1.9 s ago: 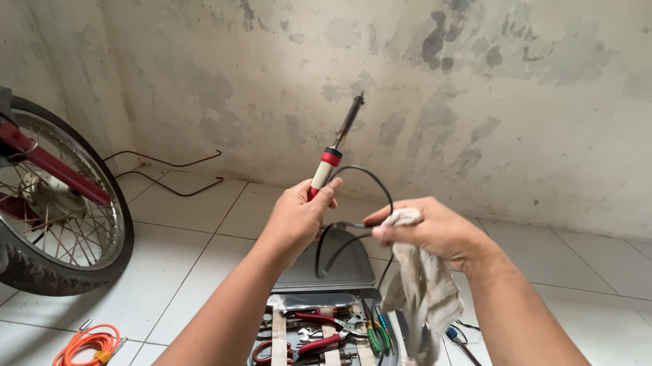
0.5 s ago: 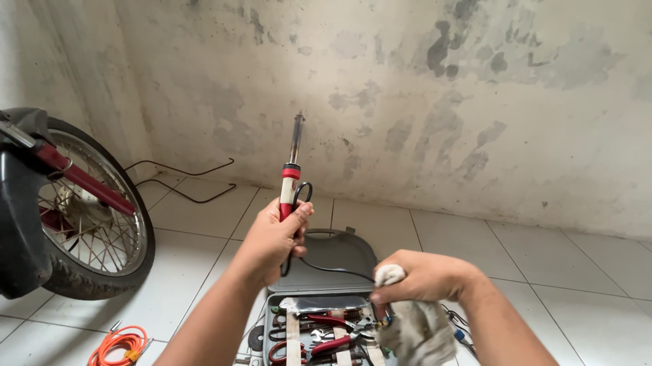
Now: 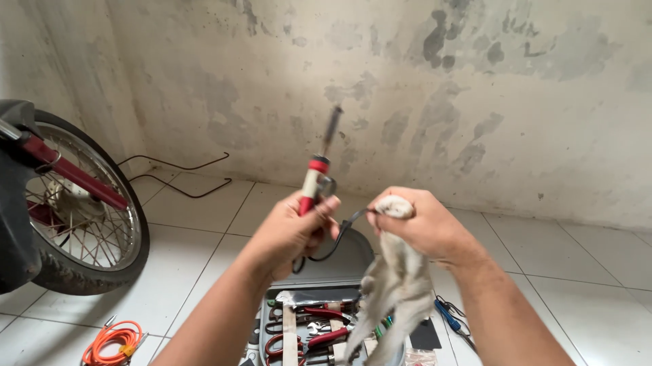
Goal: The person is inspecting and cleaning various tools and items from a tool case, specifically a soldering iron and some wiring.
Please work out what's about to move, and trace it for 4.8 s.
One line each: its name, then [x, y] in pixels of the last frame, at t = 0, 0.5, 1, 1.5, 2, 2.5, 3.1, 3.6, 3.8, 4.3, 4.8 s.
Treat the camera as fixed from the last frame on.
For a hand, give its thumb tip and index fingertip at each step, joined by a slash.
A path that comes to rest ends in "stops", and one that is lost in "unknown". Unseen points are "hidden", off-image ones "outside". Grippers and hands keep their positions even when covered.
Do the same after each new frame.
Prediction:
red and cream soldering iron with black cord: [317, 173] [301, 168] [325, 177] [304, 167] [327, 166] [287, 140] [325, 179] [340, 184] [339, 183] [292, 160] [308, 176]
off-white cleaning rag: [397, 280] [416, 267] [400, 265] [404, 247] [394, 270] [403, 310] [391, 270] [377, 249] [378, 253] [400, 317] [377, 265]
left hand: [334, 199]/[326, 211] [319, 191]/[316, 196] [332, 197]/[334, 206] [331, 204]/[327, 194] [347, 207]/[353, 189] [321, 179]/[319, 155] [339, 217]/[338, 211] [356, 230]/[358, 217] [353, 227]/[356, 215] [322, 190]/[323, 184] [335, 209]/[333, 205]
right hand: [373, 215]/[371, 213] [374, 227]/[375, 228] [368, 215]/[357, 211] [380, 201]/[382, 207] [355, 208]/[355, 213] [346, 286]/[327, 246] [374, 214]/[368, 219] [371, 197]/[371, 188] [377, 202]/[371, 188] [342, 298]/[332, 263] [351, 217]/[345, 208]

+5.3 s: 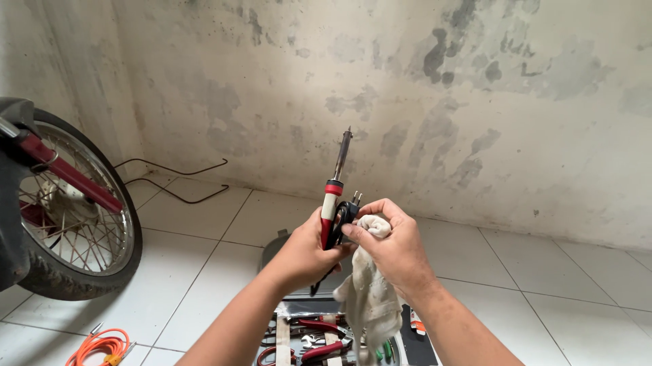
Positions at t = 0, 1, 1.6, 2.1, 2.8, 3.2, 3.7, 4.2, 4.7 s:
red and cream soldering iron with black cord: [332, 195] [330, 205] [331, 202] [342, 229] [345, 229] [330, 221] [338, 222] [335, 229] [342, 226]
off-white cleaning rag: [371, 287] [385, 277] [367, 244] [357, 222] [413, 219] [396, 257] [396, 253] [409, 249] [409, 263]
left hand: [356, 247]/[347, 220] [327, 232]/[310, 218] [331, 226]/[317, 220] [346, 253]/[325, 235] [337, 250]/[320, 236] [351, 251]/[342, 243] [348, 255]/[346, 237] [345, 253]/[340, 236] [342, 249]/[330, 233]
right hand: [347, 227]/[356, 219] [382, 205]/[385, 221] [391, 214]/[386, 199] [356, 214]/[369, 200] [424, 195]/[436, 185] [416, 218]/[410, 204] [413, 214]/[409, 199] [408, 215]/[396, 199] [414, 228]/[401, 214]

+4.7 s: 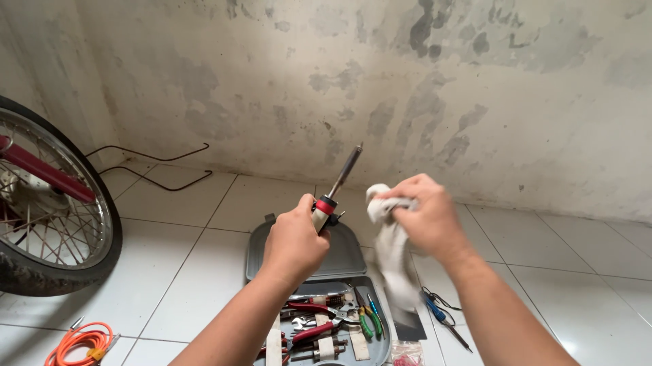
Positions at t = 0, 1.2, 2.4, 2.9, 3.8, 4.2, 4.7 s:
red and cream soldering iron with black cord: [324, 209] [325, 212] [288, 222] [309, 254] [337, 337] stops
off-white cleaning rag: [392, 244] [371, 234] [368, 277] [354, 306] [402, 291] stops
left hand: [325, 233]/[312, 216] [350, 236]/[348, 225] [306, 240]/[292, 228] [313, 261]/[302, 261] [338, 356]/[332, 319] [332, 355]/[327, 344] [328, 352]/[324, 331]
right hand: [397, 209]/[384, 195] [384, 201]/[366, 190] [370, 246]/[357, 233] [361, 282]/[350, 271] [412, 268]/[404, 261] stops

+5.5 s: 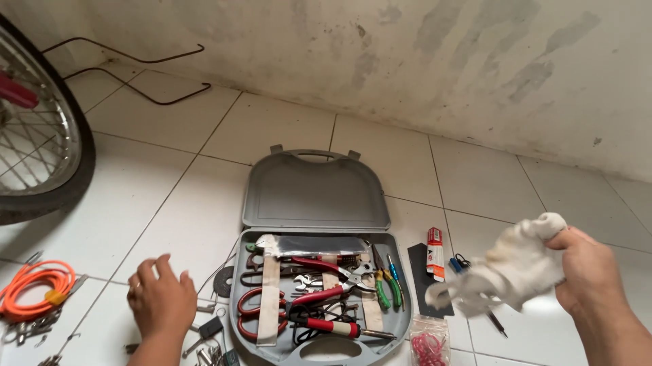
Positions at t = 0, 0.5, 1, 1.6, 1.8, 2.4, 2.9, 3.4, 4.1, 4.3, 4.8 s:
off-white cleaning rag: [507, 266] [505, 358] [492, 360] [500, 291] [429, 318] [405, 239] [442, 250] [455, 281] [486, 302] [477, 298] [449, 293]
blue soldering iron with black cord: [458, 267] [458, 267] [476, 288] [531, 201] [433, 203] [427, 216] [417, 273] [429, 255] [244, 139] [275, 166] [401, 237]
left hand: [186, 276]/[166, 259] [253, 233]/[235, 218] [300, 230]/[290, 218] [440, 227]/[429, 209] [431, 206]/[423, 192] [392, 244]/[398, 236] [420, 260]/[412, 246] [424, 256]/[411, 245] [252, 142]/[251, 151] [303, 174]/[290, 182] [409, 243]/[404, 258]
right hand: [550, 239]/[541, 223] [489, 325]/[488, 309] [492, 342]/[496, 334] [503, 259]/[499, 250] [439, 283]/[435, 267] [414, 267]/[416, 236] [449, 270]/[424, 234] [445, 263]/[439, 225] [473, 277]/[475, 267] [480, 279]/[474, 270] [471, 280]/[453, 268]

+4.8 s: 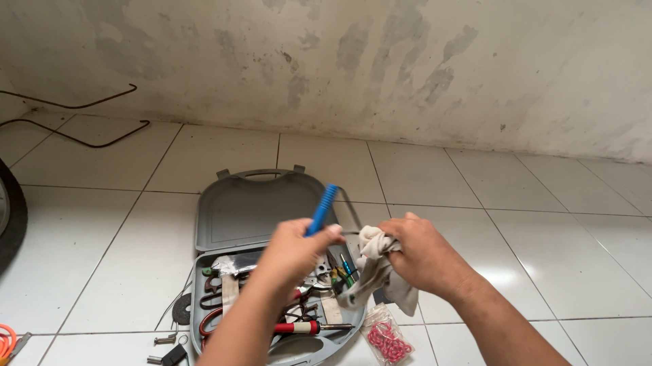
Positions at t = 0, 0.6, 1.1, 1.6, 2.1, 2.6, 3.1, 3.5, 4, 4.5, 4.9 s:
off-white cleaning rag: [381, 266] [413, 262] [376, 278] [386, 276] [354, 292] [312, 269] [340, 214] [408, 252] [370, 285] [408, 286] [391, 261]
blue soldering iron with black cord: [318, 222] [220, 195] [315, 223] [296, 217] [264, 211] [279, 216] [314, 219] [318, 221] [327, 218] [255, 186] [291, 227]
left hand: [341, 230]/[340, 244] [243, 186]/[253, 198] [331, 220]/[328, 227] [321, 209]/[322, 216] [284, 199]/[291, 205] [284, 203]/[299, 214] [327, 220]/[333, 233] [323, 230]/[325, 235] [328, 243]/[342, 237] [267, 199]/[284, 194] [303, 237]/[316, 234]
right hand: [396, 251]/[381, 244] [403, 249]/[401, 243] [370, 246]/[362, 242] [376, 252]/[370, 245] [359, 268]/[357, 264] [327, 269]/[318, 252] [361, 221]/[356, 197] [407, 199]/[390, 197] [338, 255]/[335, 230] [371, 254]/[378, 256] [385, 206]/[380, 204]

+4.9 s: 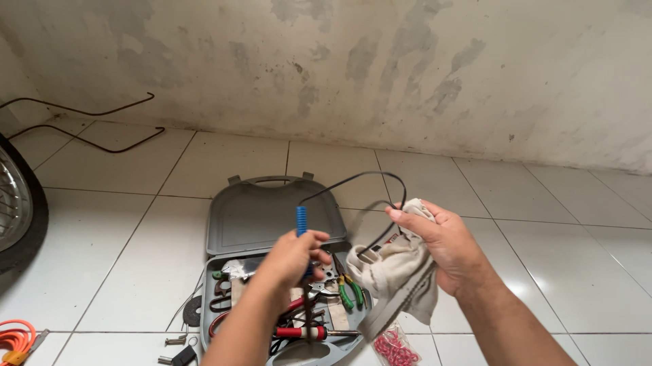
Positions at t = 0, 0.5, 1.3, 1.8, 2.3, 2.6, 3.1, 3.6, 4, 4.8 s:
off-white cleaning rag: [400, 269] [395, 342] [381, 312] [394, 305] [389, 279] [390, 292] [385, 312] [364, 299] [365, 316] [427, 308]
blue soldering iron with black cord: [303, 234] [327, 241] [324, 247] [296, 228] [319, 251] [318, 252] [320, 246] [328, 253] [319, 251] [315, 322]
left hand: [314, 243]/[327, 241] [369, 247]/[343, 238] [358, 283]/[356, 286] [323, 229]/[324, 240] [349, 275]/[336, 243] [347, 252]/[346, 265] [339, 249]/[335, 257] [346, 243]/[346, 262] [339, 247]/[342, 253] [306, 323]/[307, 300]
right hand: [395, 215]/[390, 213] [359, 277]/[358, 263] [356, 280]/[339, 245] [363, 276]/[358, 267] [384, 227]/[376, 221] [384, 233]/[374, 215] [361, 269]/[362, 271] [363, 251]/[351, 244] [344, 280]/[332, 260] [414, 264]/[404, 270]

